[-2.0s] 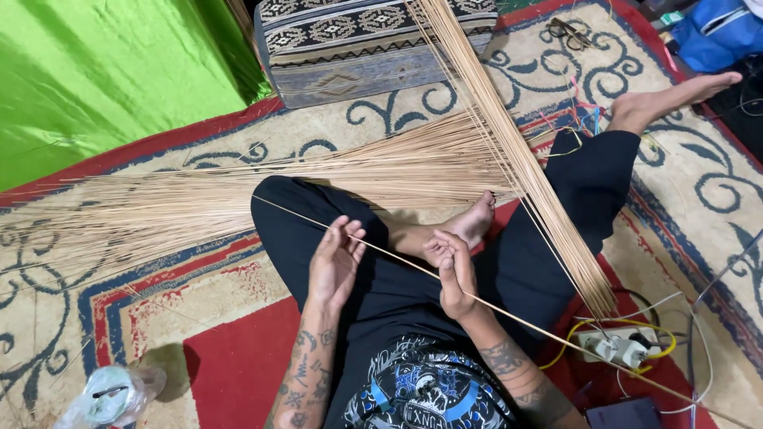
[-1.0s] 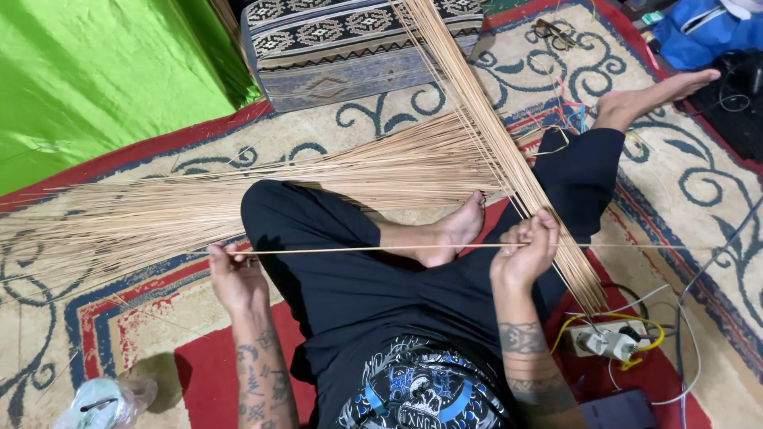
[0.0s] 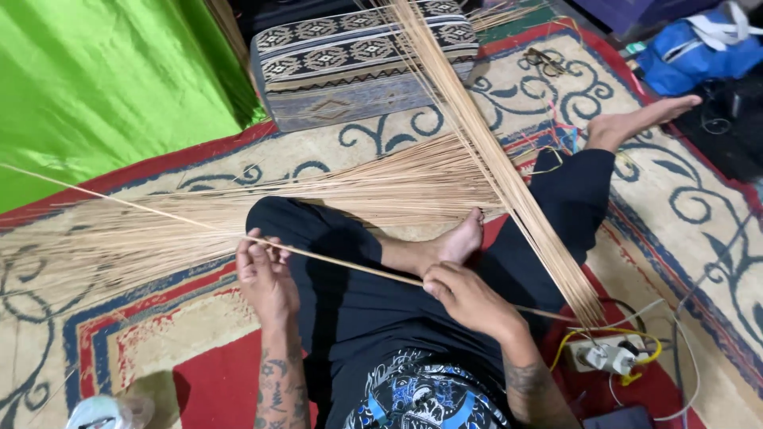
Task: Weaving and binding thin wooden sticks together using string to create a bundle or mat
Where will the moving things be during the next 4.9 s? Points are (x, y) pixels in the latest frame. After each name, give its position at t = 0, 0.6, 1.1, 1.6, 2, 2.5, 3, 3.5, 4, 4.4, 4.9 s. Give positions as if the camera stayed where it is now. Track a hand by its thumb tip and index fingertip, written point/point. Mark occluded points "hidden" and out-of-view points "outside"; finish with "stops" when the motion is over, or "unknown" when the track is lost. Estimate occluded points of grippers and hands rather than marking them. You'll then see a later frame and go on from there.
single thin wooden stick: (298, 251) (479, 166) hidden hidden hidden hidden hidden hidden hidden hidden hidden
left hand: (249, 246)/(254, 234) (331, 250)/(327, 245) (349, 234)/(346, 229) (392, 226)/(388, 211) (425, 213)/(416, 206) (541, 295)/(544, 254) (547, 300)/(549, 258) (527, 291)/(533, 247) (374, 241)/(359, 217) (373, 245)/(357, 225) (304, 223)/(313, 210)
right hand: (431, 284)/(428, 286) (528, 237)/(530, 235) (487, 236)/(490, 229) (483, 236)/(486, 230) (569, 231)/(567, 223) (603, 356)/(614, 347) (560, 280)/(584, 269) (551, 296)/(587, 283) (360, 209)/(356, 193) (366, 203)/(365, 201) (357, 246)/(348, 237)

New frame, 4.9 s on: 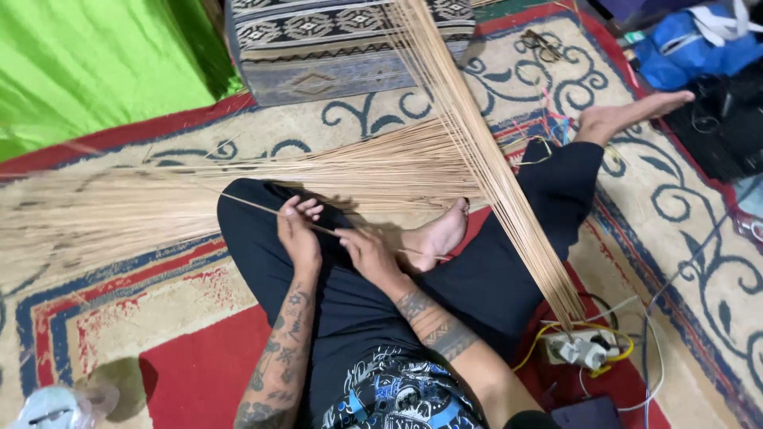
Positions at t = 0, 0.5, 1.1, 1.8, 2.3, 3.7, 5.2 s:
single thin wooden stick: (331, 232) (330, 222) (375, 108) (380, 116) (408, 121) (254, 117) (298, 134)
left hand: (287, 210)/(297, 197) (244, 215)/(261, 203) (378, 265)/(376, 257) (375, 262)/(372, 250) (391, 249)/(393, 241) (294, 128)/(292, 127) (207, 142)/(209, 137)
right hand: (342, 238)/(332, 228) (359, 231)/(359, 227) (378, 220)/(378, 212) (375, 221)/(375, 214) (405, 135)/(397, 124) (357, 137)/(352, 136) (435, 114)/(435, 109)

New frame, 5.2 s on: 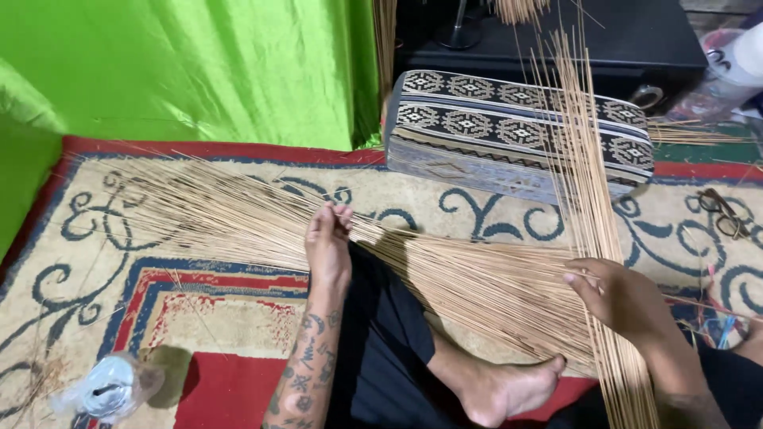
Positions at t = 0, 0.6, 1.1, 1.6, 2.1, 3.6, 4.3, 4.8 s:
single thin wooden stick: (411, 236) (438, 259) (497, 296) (492, 285) (493, 292) (501, 312) (506, 315) (530, 338)
left hand: (326, 211)/(329, 205) (369, 249)/(352, 230) (477, 302)/(482, 300) (383, 252)/(397, 238) (423, 268)/(420, 271) (465, 302)/(466, 303) (496, 317)/(492, 320) (487, 339)/(487, 340)
right hand: (570, 276)/(569, 264) (583, 282)/(576, 277) (516, 305)/(512, 300) (532, 308)/(528, 303) (583, 326)/(575, 319) (595, 331)/(599, 309) (506, 310)/(496, 299) (563, 337)/(546, 324)

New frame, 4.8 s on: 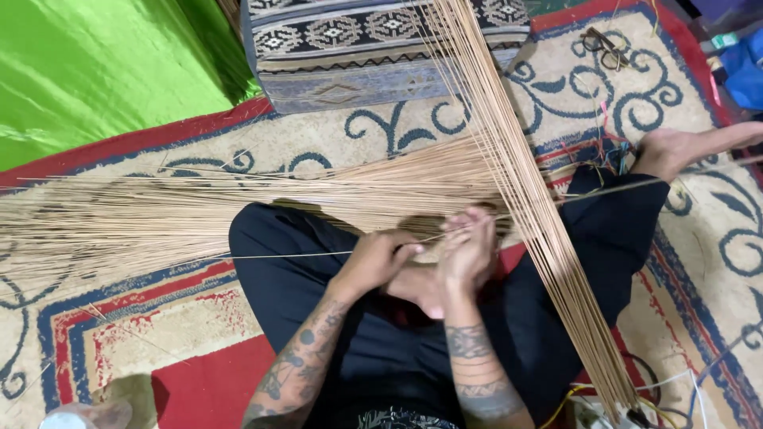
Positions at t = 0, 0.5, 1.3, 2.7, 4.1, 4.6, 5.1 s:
bundle of thin wooden sticks: (522, 191) (522, 191) (522, 191) (508, 122) (463, 53) (506, 80) (478, 84)
single thin wooden stick: (459, 230) (448, 226) (457, 162) hidden hidden hidden hidden
left hand: (420, 246)/(421, 247) (324, 224)/(322, 222) (279, 130)/(279, 127) (371, 207)/(370, 182) (483, 122)/(482, 134) (498, 222)/(472, 176) (504, 286)/(507, 255)
right hand: (488, 218)/(471, 211) (616, 208)/(650, 212) (487, 185)/(495, 175) (507, 167)/(512, 166) (475, 207)/(484, 207) (482, 142)/(481, 148) (451, 145)/(454, 151)

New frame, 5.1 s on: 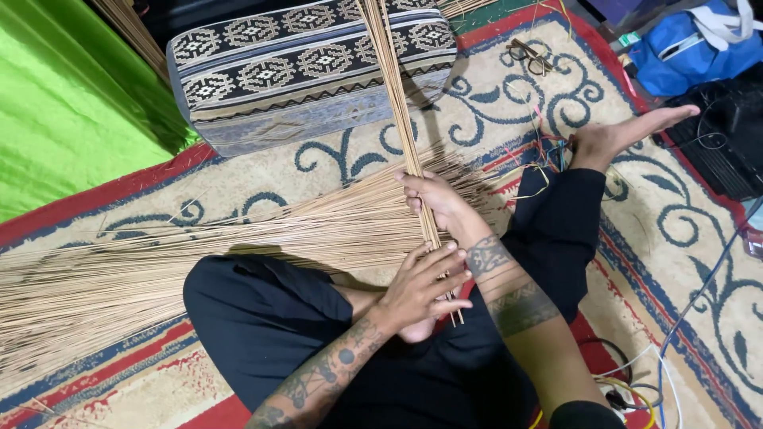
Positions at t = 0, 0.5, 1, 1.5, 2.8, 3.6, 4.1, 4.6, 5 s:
bundle of thin wooden sticks: (404, 131) (405, 140) (384, 144) (436, 97) (510, 96) (512, 114) (545, 142) (547, 143) (543, 137)
left hand: (470, 308)/(468, 278) (461, 323)/(461, 304) (437, 365)/(449, 308) (352, 271)/(336, 246) (368, 227)/(392, 242) (384, 255)/(389, 239) (386, 269)/(386, 252) (354, 252)/(383, 248) (352, 247)/(370, 251)
right hand: (399, 173)/(404, 178) (396, 180)/(402, 185) (375, 189)/(376, 196) (410, 146)/(405, 160) (386, 198)/(382, 190) (406, 196)/(402, 191) (475, 158)/(473, 161) (493, 159)/(471, 160) (461, 164)/(453, 154)

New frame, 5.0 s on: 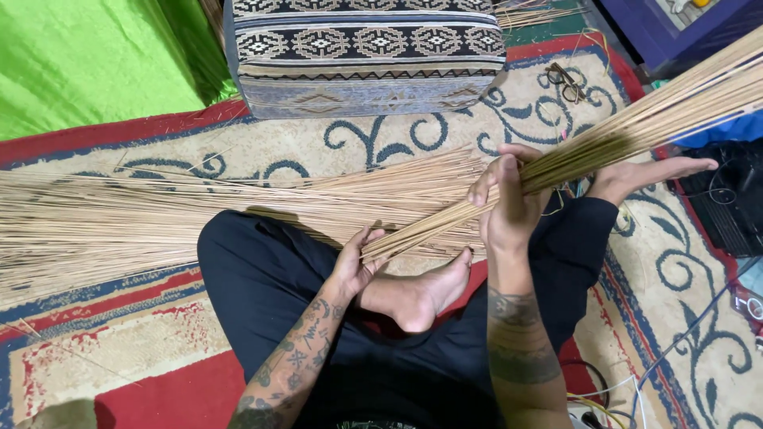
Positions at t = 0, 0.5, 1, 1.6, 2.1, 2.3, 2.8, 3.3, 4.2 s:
bundle of thin wooden sticks: (584, 151) (573, 145) (566, 144) (570, 143) (512, 148) (489, 153) (515, 168) (516, 178) (518, 180)
left hand: (368, 227)/(383, 234) (361, 219)/(392, 231) (399, 238)/(413, 257) (392, 234)/(397, 244) (395, 240)/(404, 251) (394, 241)/(404, 252) (373, 232)/(373, 215) (375, 221)/(377, 219) (356, 214)/(361, 210)
right hand: (512, 158)/(505, 148) (489, 160)/(511, 136) (487, 187)/(463, 189) (506, 173)/(483, 159) (500, 153)/(496, 147) (484, 182)/(492, 181) (518, 197)/(525, 189) (523, 218)/(531, 212) (419, 236)/(420, 228)

